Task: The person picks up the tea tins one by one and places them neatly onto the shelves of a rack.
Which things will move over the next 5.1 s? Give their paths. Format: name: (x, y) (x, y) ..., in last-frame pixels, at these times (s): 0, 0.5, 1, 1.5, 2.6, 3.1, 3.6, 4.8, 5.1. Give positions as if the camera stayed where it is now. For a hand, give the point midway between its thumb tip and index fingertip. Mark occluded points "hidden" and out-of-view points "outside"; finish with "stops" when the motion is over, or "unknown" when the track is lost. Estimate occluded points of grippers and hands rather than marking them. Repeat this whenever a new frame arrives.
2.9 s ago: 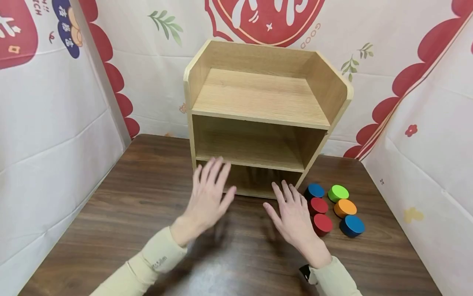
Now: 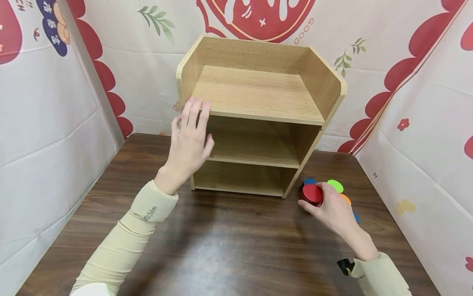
red round tea tin: (311, 195) (307, 182) (300, 167) (292, 153) (271, 111) (255, 99) (243, 94) stops
right hand: (316, 195) (310, 182) (303, 169) (295, 155) (274, 112) (259, 100) (247, 96) (277, 102) (299, 121)

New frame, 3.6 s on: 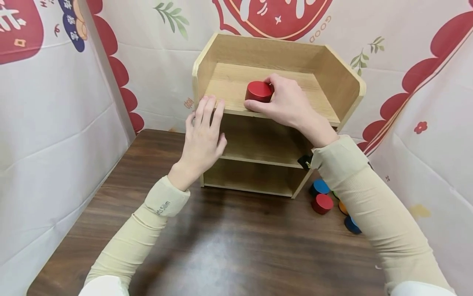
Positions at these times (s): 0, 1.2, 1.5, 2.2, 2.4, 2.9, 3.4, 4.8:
blue round tea tin: (353, 225) (353, 225) (353, 225) (353, 225) (353, 225) (353, 225) (359, 220) (361, 205)
right hand: (262, 95) (294, 102) (316, 122) (361, 163) (369, 178) (369, 207) (364, 217) (362, 204)

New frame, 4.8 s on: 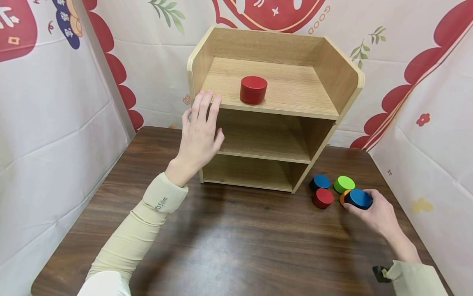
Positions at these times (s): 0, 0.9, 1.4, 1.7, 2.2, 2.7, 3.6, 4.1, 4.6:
blue round tea tin: (358, 200) (348, 171) (349, 153) (347, 145) (339, 132) (318, 113) (300, 90) (297, 91) (296, 92)
right hand: (363, 199) (353, 171) (354, 154) (352, 146) (341, 134) (321, 115) (303, 91) (298, 91) (304, 86)

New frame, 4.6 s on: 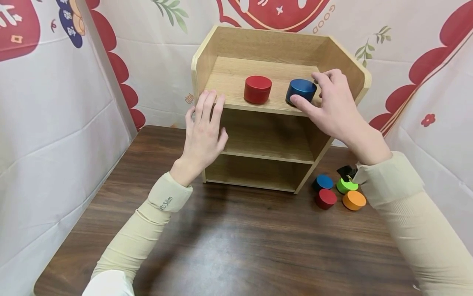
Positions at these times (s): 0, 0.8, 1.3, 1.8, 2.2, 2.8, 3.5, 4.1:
red round tea tin: (326, 199) (326, 199) (326, 199) (326, 198) (326, 196) (324, 189) (312, 181) (299, 168)
left hand: (230, 113) (230, 148) (229, 153) stops
right hand: (310, 86) (340, 161) (334, 194) (333, 200) (333, 198) (331, 191) (319, 183) (306, 169)

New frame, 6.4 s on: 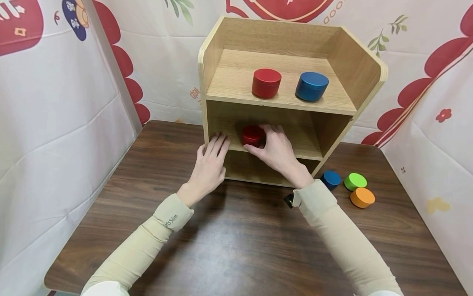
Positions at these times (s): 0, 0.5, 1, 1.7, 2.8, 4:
blue round tea tin: (331, 180) (331, 180) (331, 180) (331, 179) (331, 180) (335, 168)
right hand: (259, 137) (280, 144) (322, 165) (340, 179) (337, 178) (342, 167)

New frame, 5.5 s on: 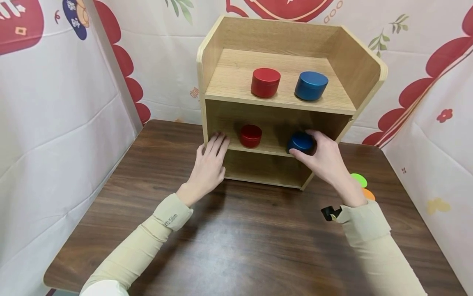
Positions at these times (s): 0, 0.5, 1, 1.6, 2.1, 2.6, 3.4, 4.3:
orange round tea tin: (369, 195) (369, 195) (369, 195) (369, 195) (369, 195) (364, 198) (365, 198) (348, 182)
right hand: (306, 141) (301, 138) (304, 139) (342, 162) (371, 185) (372, 197) (370, 196) (355, 181)

